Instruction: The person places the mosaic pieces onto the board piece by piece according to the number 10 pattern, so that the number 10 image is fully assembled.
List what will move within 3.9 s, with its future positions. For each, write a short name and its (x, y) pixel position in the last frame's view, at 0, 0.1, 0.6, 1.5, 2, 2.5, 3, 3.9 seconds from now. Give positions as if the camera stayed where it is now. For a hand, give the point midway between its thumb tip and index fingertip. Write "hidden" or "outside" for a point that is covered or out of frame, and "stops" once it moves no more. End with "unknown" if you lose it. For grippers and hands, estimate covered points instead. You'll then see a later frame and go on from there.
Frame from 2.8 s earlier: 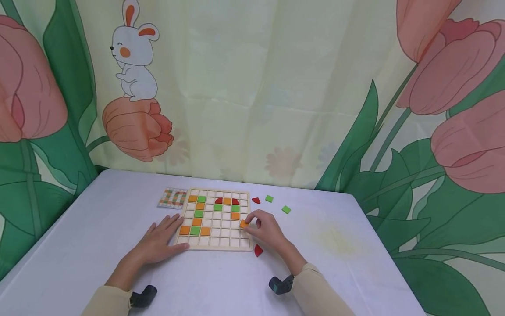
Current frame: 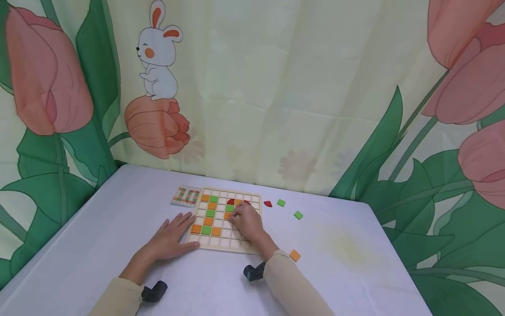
right hand: (230, 220) (230, 219) (238, 218) (259, 225) (275, 233) (288, 244) (295, 255) (289, 251)

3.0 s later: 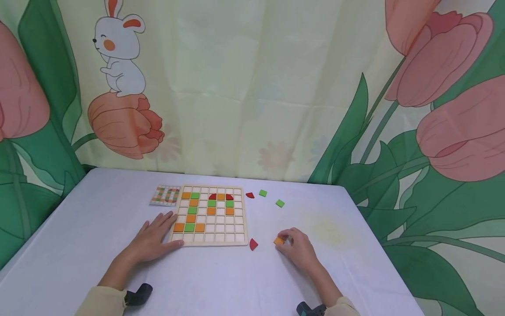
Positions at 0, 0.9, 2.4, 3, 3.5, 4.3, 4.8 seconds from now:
orange square tile: (279, 241) (273, 238) (255, 226) stops
green square tile: (280, 203) (280, 203) (281, 204) (280, 203) (268, 207) (238, 217) (231, 220)
right hand: (279, 242) (274, 240) (280, 208) (285, 205) (272, 208) (240, 219) (234, 222)

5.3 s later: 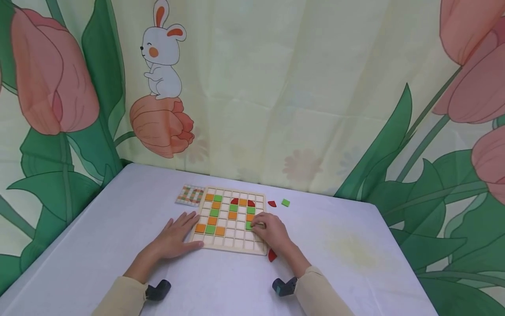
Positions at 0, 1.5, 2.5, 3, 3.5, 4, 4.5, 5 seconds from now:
green square tile: (286, 203) (286, 203) (285, 203) (283, 204) (280, 206) (271, 208) (251, 217) (235, 225)
right hand: (252, 228) (265, 220) (285, 208) (286, 206) (284, 208) (275, 210) (255, 219) (238, 227)

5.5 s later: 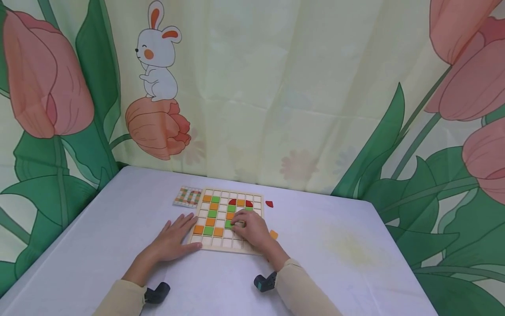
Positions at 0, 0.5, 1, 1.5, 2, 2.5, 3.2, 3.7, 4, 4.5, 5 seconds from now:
red quarter-circle tile: (270, 255) (270, 255) (270, 255) (270, 255) (270, 254) (270, 252) (253, 242) (235, 238) (230, 234) stops
right hand: (232, 227) (235, 227) (252, 228) (267, 234) (270, 253) (273, 255) (256, 246) (237, 242) (232, 238) (228, 237) (236, 236)

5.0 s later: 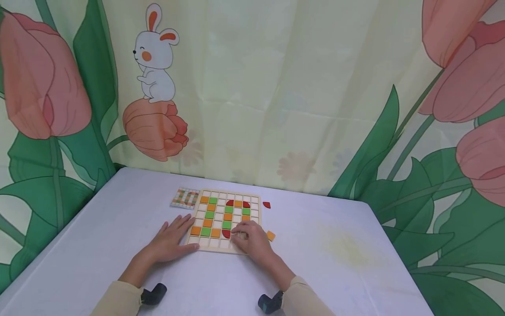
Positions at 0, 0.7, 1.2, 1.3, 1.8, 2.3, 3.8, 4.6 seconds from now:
orange square tile: (271, 235) (270, 235) (270, 235) (270, 235) (258, 235) (241, 237) (236, 235) (236, 235)
right hand: (233, 237) (258, 236) (271, 238) (272, 238) (261, 236) (244, 239) (266, 215) (268, 205)

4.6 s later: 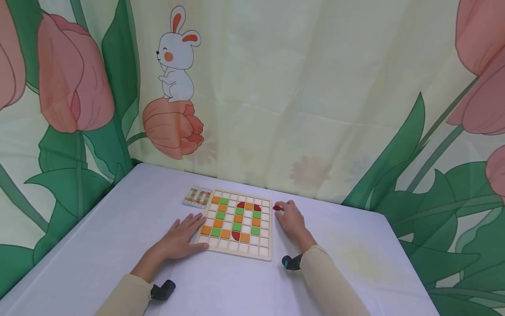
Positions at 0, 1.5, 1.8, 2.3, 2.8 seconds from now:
red quarter-circle tile: (277, 208) (277, 220) (269, 232) (260, 238) (256, 239)
right hand: (278, 210) (276, 222) (267, 234) (259, 239) (257, 240)

